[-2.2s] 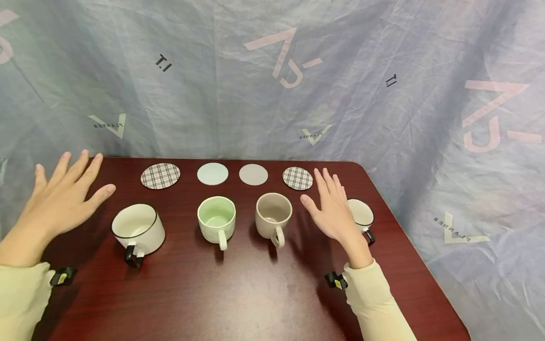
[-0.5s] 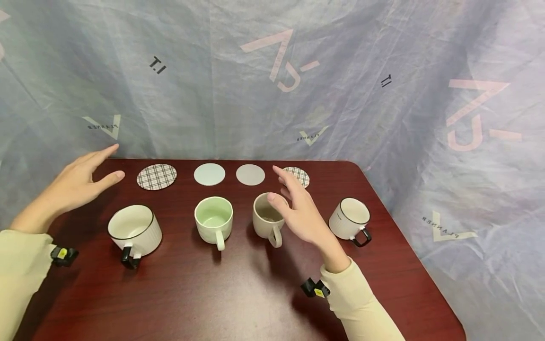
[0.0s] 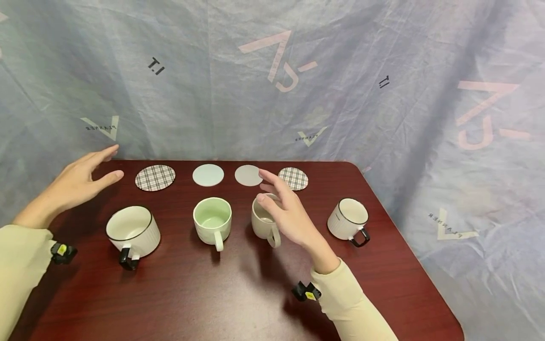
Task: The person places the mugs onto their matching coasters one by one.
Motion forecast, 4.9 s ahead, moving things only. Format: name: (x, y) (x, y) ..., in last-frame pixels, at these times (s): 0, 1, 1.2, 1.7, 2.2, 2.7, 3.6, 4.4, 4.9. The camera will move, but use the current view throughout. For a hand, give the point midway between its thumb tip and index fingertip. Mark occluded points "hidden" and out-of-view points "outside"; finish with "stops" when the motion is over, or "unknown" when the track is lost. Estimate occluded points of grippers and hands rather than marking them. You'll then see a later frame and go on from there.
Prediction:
left hand: (119, 159) (125, 165) (126, 164) (130, 167) (133, 170) (135, 172) (137, 175) (141, 177) (141, 179)
right hand: (258, 183) (228, 195) (225, 195) (218, 199) (201, 206) (187, 214) (168, 226) (158, 235) (155, 242)

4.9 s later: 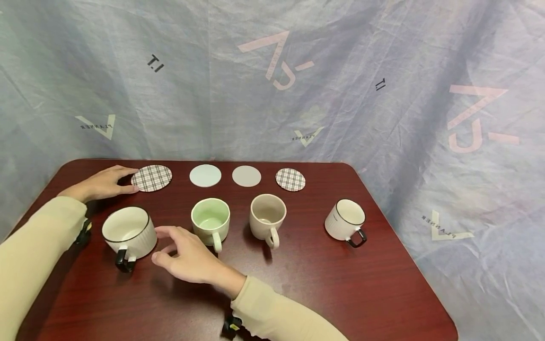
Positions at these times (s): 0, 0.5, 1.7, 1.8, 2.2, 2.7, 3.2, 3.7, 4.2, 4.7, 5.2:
right hand: (153, 243) (143, 251) (120, 264) (120, 265) (113, 269) (115, 268) (118, 264) (123, 262) (125, 258) (125, 256) (129, 251)

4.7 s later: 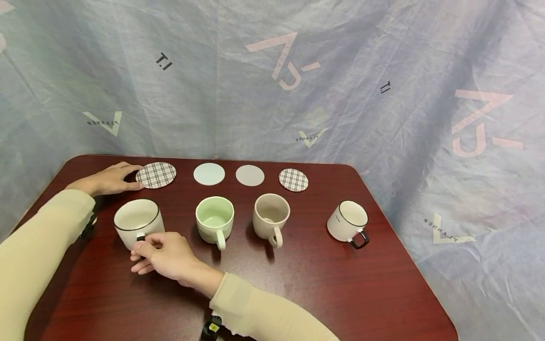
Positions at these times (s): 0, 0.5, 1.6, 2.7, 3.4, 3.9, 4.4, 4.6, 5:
large white mug with black rim and handle: (139, 224) (141, 221) (150, 194) (151, 175) (153, 166) (154, 164) (155, 162) stops
right hand: (132, 252) (136, 247) (142, 217) (142, 195) (142, 184) (142, 179) (143, 176) stops

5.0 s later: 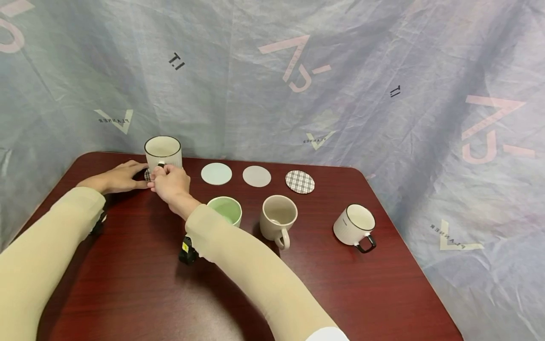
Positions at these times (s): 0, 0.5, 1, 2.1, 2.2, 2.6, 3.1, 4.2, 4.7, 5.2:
right hand: (153, 171) (154, 170) (153, 170) (151, 172) (151, 172) (150, 171) (149, 172) (154, 170) (161, 163) (172, 155)

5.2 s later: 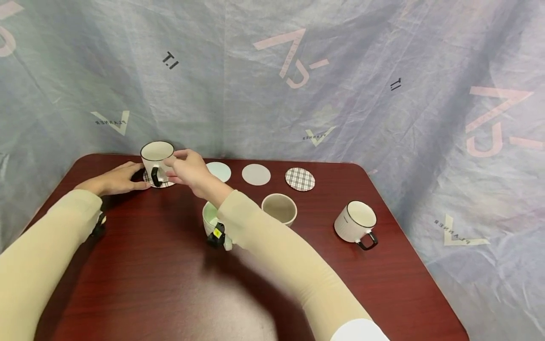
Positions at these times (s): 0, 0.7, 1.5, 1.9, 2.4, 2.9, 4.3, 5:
left hand: (149, 174) (140, 167) (135, 159) (146, 156) (170, 162) (183, 165) (201, 171) (204, 170)
right hand: (167, 156) (200, 157) (230, 171) (238, 177) (243, 187) (245, 194) (244, 214) (241, 226)

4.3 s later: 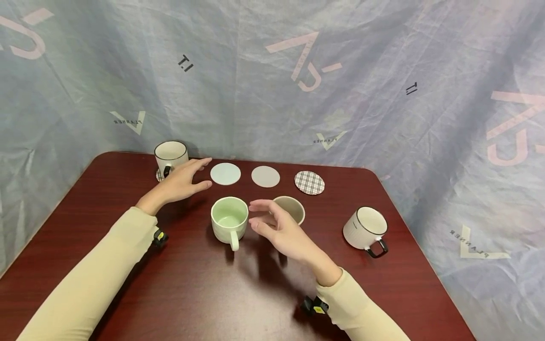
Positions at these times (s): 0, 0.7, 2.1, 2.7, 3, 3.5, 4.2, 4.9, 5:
right hand: (251, 215) (248, 227) (248, 237) (249, 239) (249, 240) (249, 241) (246, 239) (240, 242) (239, 243)

